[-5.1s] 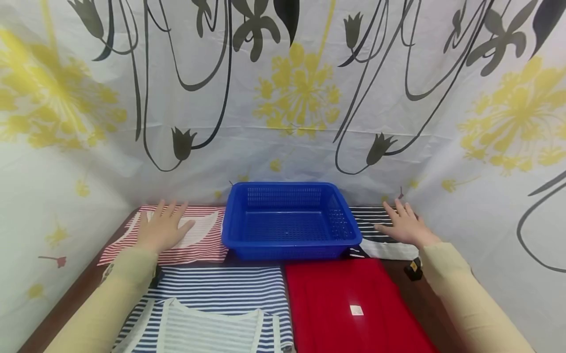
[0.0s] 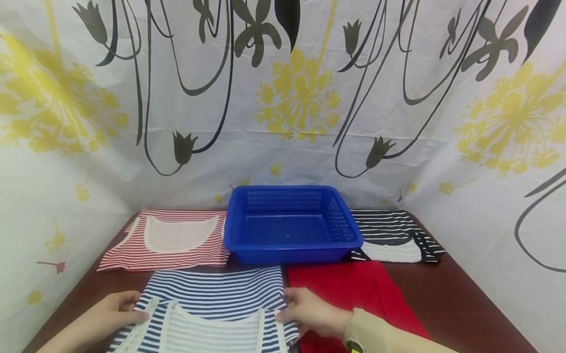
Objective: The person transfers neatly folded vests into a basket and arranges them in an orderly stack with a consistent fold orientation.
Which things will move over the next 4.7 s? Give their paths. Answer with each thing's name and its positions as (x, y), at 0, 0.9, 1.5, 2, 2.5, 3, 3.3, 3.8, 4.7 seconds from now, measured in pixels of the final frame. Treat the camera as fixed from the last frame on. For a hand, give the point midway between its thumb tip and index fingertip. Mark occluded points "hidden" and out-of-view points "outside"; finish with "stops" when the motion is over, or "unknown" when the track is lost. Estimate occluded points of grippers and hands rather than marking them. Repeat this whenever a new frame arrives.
blue and white striped vest: (212, 313) (219, 309) (225, 306) (237, 296) (249, 281) (265, 253) (271, 247) (278, 231) (286, 209)
left hand: (153, 309) (154, 305) (156, 301) (163, 292) (178, 265) (198, 236) (208, 228) (219, 217) (233, 199)
right hand: (279, 310) (290, 303) (302, 297) (317, 281) (331, 257) (344, 229) (348, 223) (348, 209) (349, 190)

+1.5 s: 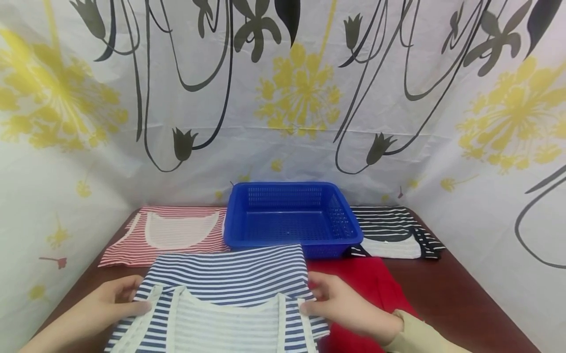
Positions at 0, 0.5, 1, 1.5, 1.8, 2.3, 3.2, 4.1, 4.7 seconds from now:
blue and white striped vest: (225, 302) (237, 292) (249, 277) (265, 249) (271, 243) (278, 228) (286, 206) (294, 202) (291, 209)
left hand: (156, 297) (164, 288) (178, 261) (198, 232) (208, 225) (219, 213) (233, 196) (246, 190) (247, 196)
right hand: (302, 293) (317, 278) (330, 254) (344, 225) (347, 219) (348, 206) (349, 186) (350, 185) (344, 193)

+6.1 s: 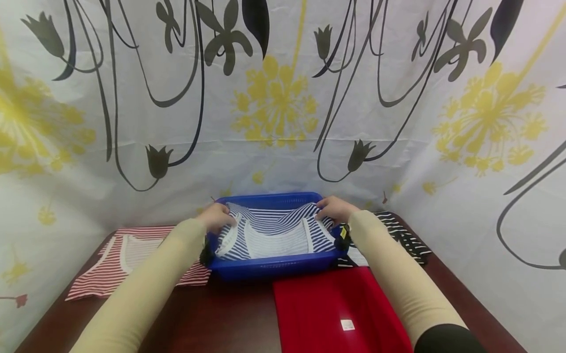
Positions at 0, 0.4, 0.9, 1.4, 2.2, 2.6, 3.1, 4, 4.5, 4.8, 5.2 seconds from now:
left hand: (236, 222) (238, 224) (235, 224) (235, 225) (233, 227) (236, 230) (238, 231) (237, 234) (258, 259) (252, 265) (262, 256)
right hand: (321, 212) (319, 214) (320, 213) (320, 215) (320, 217) (320, 218) (320, 218) (327, 216) (338, 215) (356, 235) (373, 268)

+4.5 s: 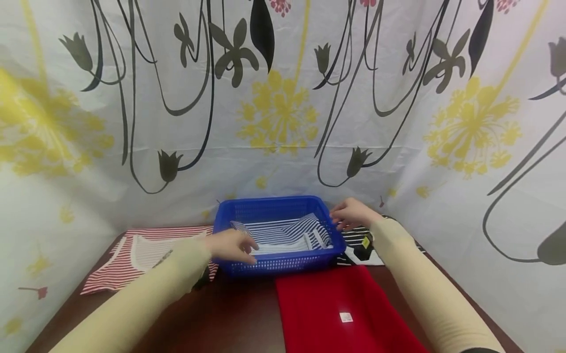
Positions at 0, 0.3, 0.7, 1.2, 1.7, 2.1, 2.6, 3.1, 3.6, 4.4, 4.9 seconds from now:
left hand: (262, 255) (256, 261) (265, 251) (284, 306) (287, 305) (287, 297) (293, 305) (296, 312) (297, 305) (295, 316) (294, 309)
right hand: (337, 217) (354, 234) (371, 267) (378, 290) (380, 292) (380, 290) (379, 289) (383, 293) (380, 290) (377, 288) (376, 282)

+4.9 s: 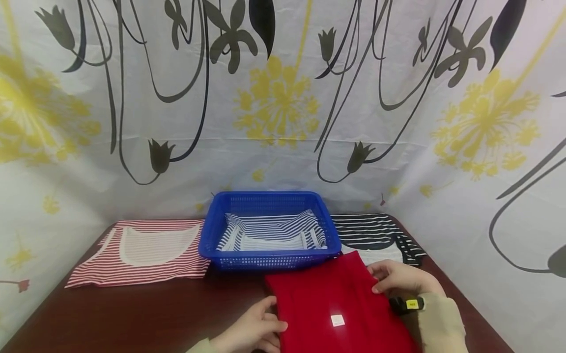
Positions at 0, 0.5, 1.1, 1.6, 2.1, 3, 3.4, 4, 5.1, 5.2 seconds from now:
red folded vest: (337, 314) (339, 314) (340, 314) (338, 310) (330, 297) (304, 277) (291, 258) (277, 226) (276, 200) (276, 199)
left hand: (286, 313) (291, 313) (296, 314) (295, 315) (285, 300) (252, 264) (237, 242) (221, 208) (231, 183) (232, 183)
right hand: (373, 287) (376, 287) (379, 285) (381, 280) (381, 268) (355, 246) (345, 230) (329, 201) (323, 182) (323, 182)

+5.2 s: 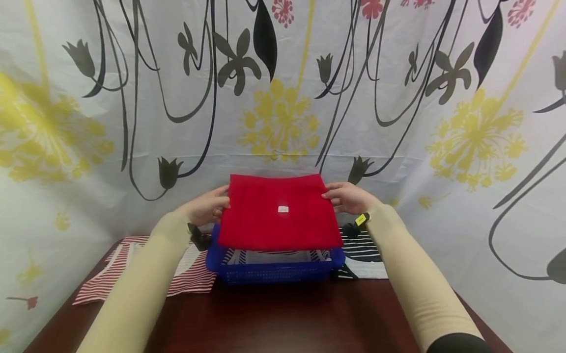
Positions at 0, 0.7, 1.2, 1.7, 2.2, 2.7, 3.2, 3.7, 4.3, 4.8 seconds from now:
red folded vest: (279, 211) (279, 213) (278, 219) (278, 224) (277, 229) (276, 232) (275, 235) (275, 237) stops
left hand: (237, 195) (238, 198) (240, 204) (242, 208) (241, 211) (242, 216) (242, 219) (244, 222) (244, 226) (244, 229)
right hand: (325, 194) (323, 195) (321, 201) (319, 204) (316, 209) (315, 214) (315, 216) (314, 219) (313, 223) (312, 226)

